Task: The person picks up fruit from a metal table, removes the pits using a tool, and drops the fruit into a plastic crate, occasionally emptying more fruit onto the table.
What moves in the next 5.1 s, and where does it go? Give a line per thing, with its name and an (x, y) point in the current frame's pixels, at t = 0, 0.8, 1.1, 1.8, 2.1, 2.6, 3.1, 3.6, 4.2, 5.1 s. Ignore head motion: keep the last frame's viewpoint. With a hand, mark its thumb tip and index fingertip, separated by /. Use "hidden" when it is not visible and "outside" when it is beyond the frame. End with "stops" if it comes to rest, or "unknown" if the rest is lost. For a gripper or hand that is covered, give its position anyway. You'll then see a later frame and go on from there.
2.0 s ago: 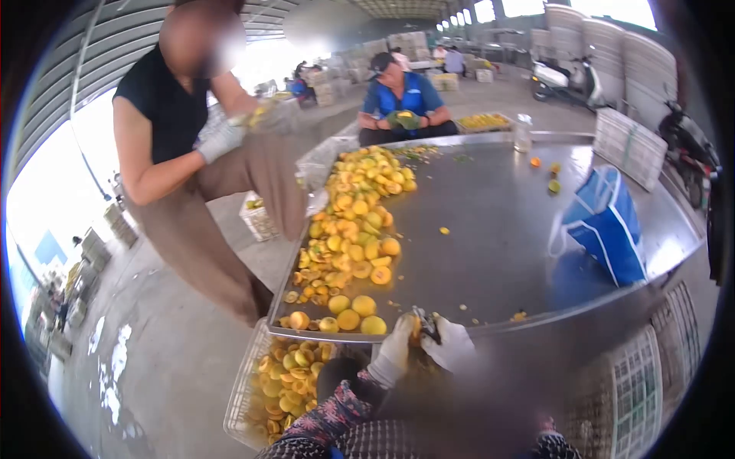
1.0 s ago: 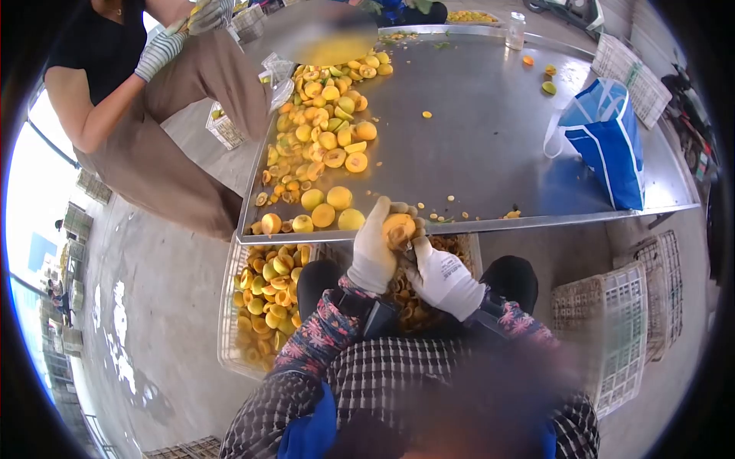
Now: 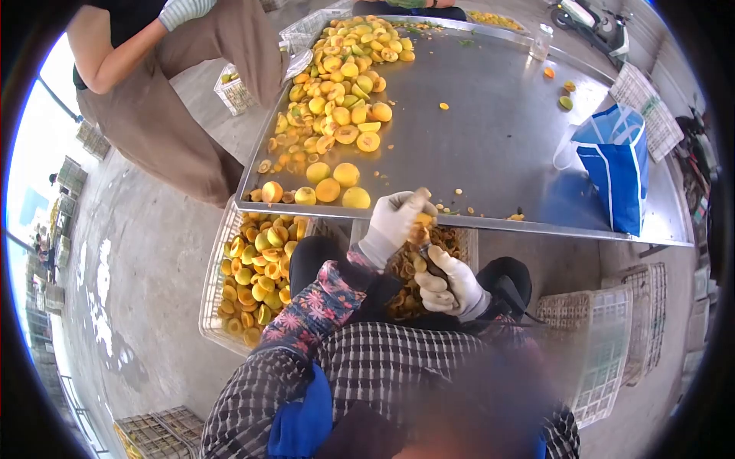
metal pitting tool: (425, 249) (425, 282) (422, 277) (410, 275) (426, 280) (421, 279) (393, 189) (397, 208) (396, 218) (431, 244)
yellow peach half: (318, 173) (318, 173) (318, 173) (318, 173) (318, 173) (315, 161) (363, 168) (384, 186) (391, 201) (383, 202)
orange-yellow peach half: (327, 189) (327, 189) (329, 186) (313, 197) hidden hidden hidden hidden hidden hidden
left hand: (424, 190)/(430, 211) (282, 198)/(271, 192) (336, 191)/(321, 181) (317, 188)/(305, 177) (310, 195)/(304, 191) (321, 166)/(322, 158) (343, 149)/(369, 140) (372, 161)/(400, 170) (371, 154)/(394, 184) (370, 164)/(387, 184)
right hand: (438, 247)/(424, 270) (432, 293)/(434, 272) (428, 289)/(426, 267) (418, 289)/(415, 266) (432, 295)/(430, 271) (427, 295)/(426, 271) (397, 212)/(403, 184) (404, 222)/(410, 212) (392, 237)/(393, 223) (436, 262)/(431, 266)

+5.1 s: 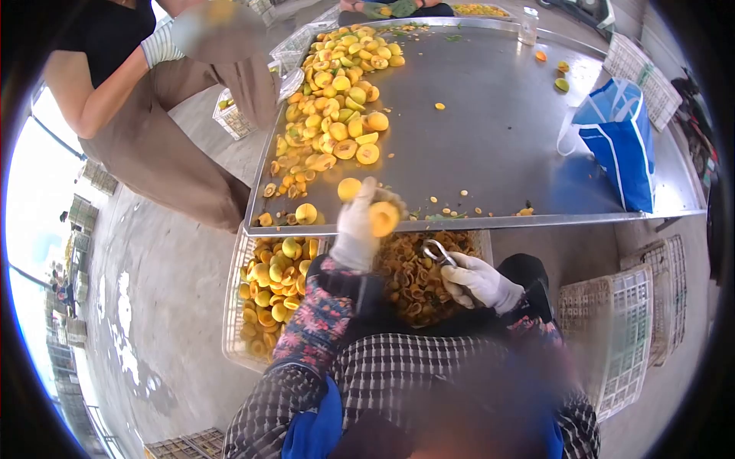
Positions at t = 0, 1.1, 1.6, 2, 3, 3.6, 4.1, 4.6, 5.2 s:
metal pitting tool: (438, 252) (445, 171) (446, 168) hidden hidden (437, 117) hidden hidden (386, 198)
left hand: (367, 180)/(387, 198) (368, 193)/(359, 178) (366, 195)/(348, 177) (366, 194)/(351, 179) (366, 195)/(351, 179) (364, 194)/(350, 179) (364, 194)/(351, 180) (363, 193)/(350, 179) (311, 164)/(339, 158)
right hand: (444, 270)/(440, 275) (440, 190)/(443, 181) (444, 187)/(445, 181) (444, 188)/(443, 183) (445, 188)/(443, 179) (436, 141)/(434, 125) (428, 194)/(429, 181) (429, 194)/(430, 181) (395, 219)/(395, 199)

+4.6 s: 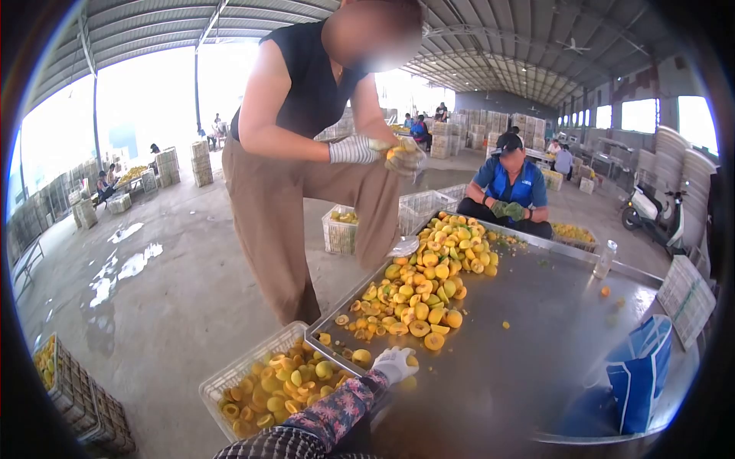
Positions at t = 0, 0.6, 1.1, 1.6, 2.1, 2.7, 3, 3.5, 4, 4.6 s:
metal pitting tool: hidden (440, 381) (436, 393) (437, 405) (439, 408) (441, 413) (436, 411) (433, 415) (440, 416) outside
yellow peach half: (411, 360) (415, 354) (432, 377) (434, 385) (428, 390) (434, 392) (433, 389) (434, 397) (440, 400) hidden
left hand: (417, 368)/(412, 352) (400, 329)/(421, 336) (423, 353)/(437, 359) (423, 362)/(440, 367) (427, 364)/(435, 373) (435, 372)/(442, 380) (430, 373)/(440, 373) (444, 374)/(445, 386) (447, 372)/(448, 385) (370, 339)/(367, 345)
right hand: (467, 391)/(473, 382) (438, 398)/(445, 385) (434, 408)/(444, 401) (434, 409)/(447, 398) (427, 422)/(441, 407) (433, 426)/(442, 413) (431, 419)/(440, 406) (428, 426)/(437, 413) (444, 424)/(431, 430) outside/(435, 458)

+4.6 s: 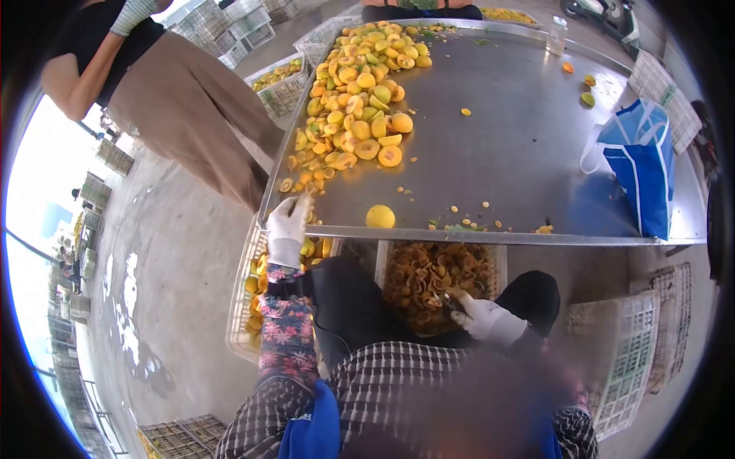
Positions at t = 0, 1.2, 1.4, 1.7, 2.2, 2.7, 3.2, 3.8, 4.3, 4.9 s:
metal pitting tool: (450, 302) (420, 239) (420, 247) (420, 238) (418, 245) (423, 248) (423, 257) (420, 256) (440, 285) (443, 277)
yellow peach half: (380, 217) (403, 222) (402, 224) (401, 219) (401, 225) (407, 229) (416, 235) (421, 229) (351, 223) hidden
left hand: (307, 194)/(311, 201) (372, 198)/(406, 199) (374, 200)/(405, 201) (377, 193)/(401, 192) (379, 202)/(398, 203) (391, 204)/(415, 209) (409, 207)/(423, 223) (400, 198)/(422, 214) (346, 208)/(351, 209) (376, 144)/(365, 129)
right hand: (456, 315)/(453, 297) (425, 259)/(430, 241) (420, 268)/(423, 242) (422, 258)/(430, 234) (418, 263)/(428, 242) (424, 269)/(426, 244) (418, 274)/(418, 259) (415, 271)/(413, 266) (445, 299)/(443, 298) (446, 288)/(437, 258)

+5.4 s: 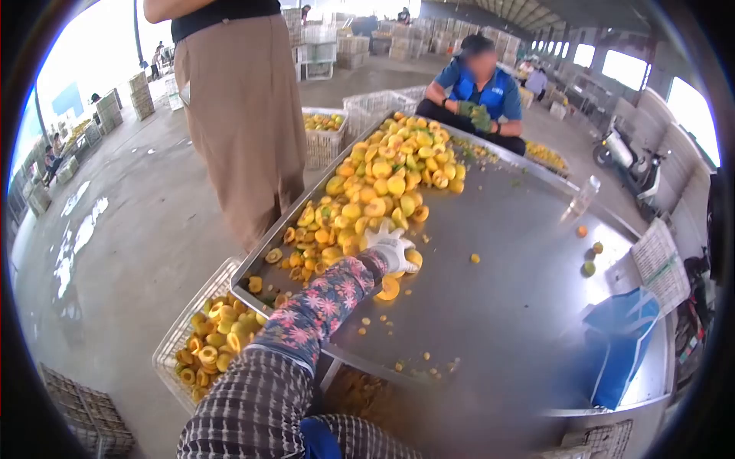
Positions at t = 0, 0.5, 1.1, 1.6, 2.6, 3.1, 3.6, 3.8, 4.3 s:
metal pitting tool: hidden hidden (452, 374) (454, 374) (395, 372) (394, 386) (391, 389) (389, 395) (397, 403)
yellow peach half: hidden hidden (342, 263) (344, 273) (387, 358) (385, 375) (390, 377) (394, 385) (404, 394)
handful of peach halves: (396, 271) (386, 310) (390, 311) (394, 318) stops
left hand: (415, 270)/(409, 246) (389, 212)/(384, 200) (407, 271)/(398, 255) (347, 273)/(347, 255) (370, 321)/(398, 323) (375, 333)/(401, 341) (364, 341)/(400, 344) (387, 347)/(408, 353) (403, 348)/(415, 369)
right hand: (438, 384)/(452, 367) (438, 383)/(453, 367) (439, 381)/(453, 366) (440, 380)/(453, 367) (390, 392)/(400, 384) (388, 395)/(401, 389) (384, 400)/(392, 393) (389, 409)/(395, 401) (403, 412)/(383, 429)

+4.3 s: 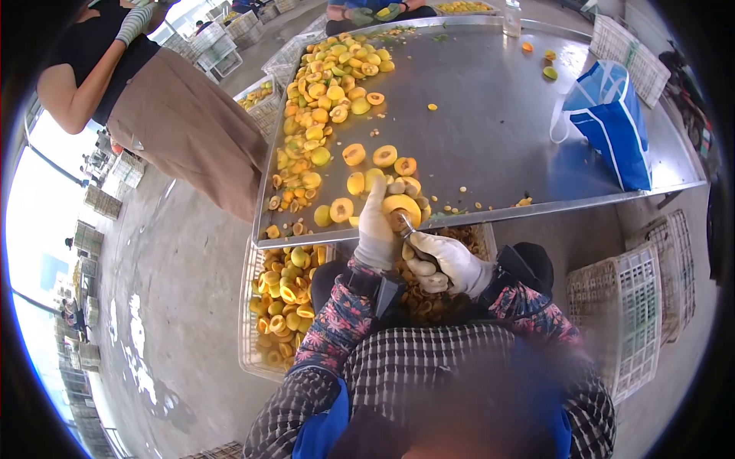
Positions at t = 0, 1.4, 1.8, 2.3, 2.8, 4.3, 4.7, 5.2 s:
metal pitting tool: (405, 227) (414, 242) (396, 219) (390, 234) hidden (413, 247) (396, 248) (458, 276)
yellow peach half: (341, 210) (342, 195) (375, 209) (376, 215) (385, 211) (378, 231) (390, 227) (324, 234)
left hand: (378, 176)/(401, 190) (332, 185)/(339, 175) (351, 185)/(372, 175) (348, 193)/(370, 189) (374, 197)/(391, 201) (350, 202)/(380, 208) (361, 202)/(390, 207) (319, 214)/(329, 218)
right hand: (416, 233)/(411, 259) (422, 258)/(421, 226) (399, 235)/(406, 220) (392, 252)/(395, 231) (409, 244)/(416, 234) (419, 270)/(422, 263) (404, 263)/(408, 250) (463, 286)/(470, 274)

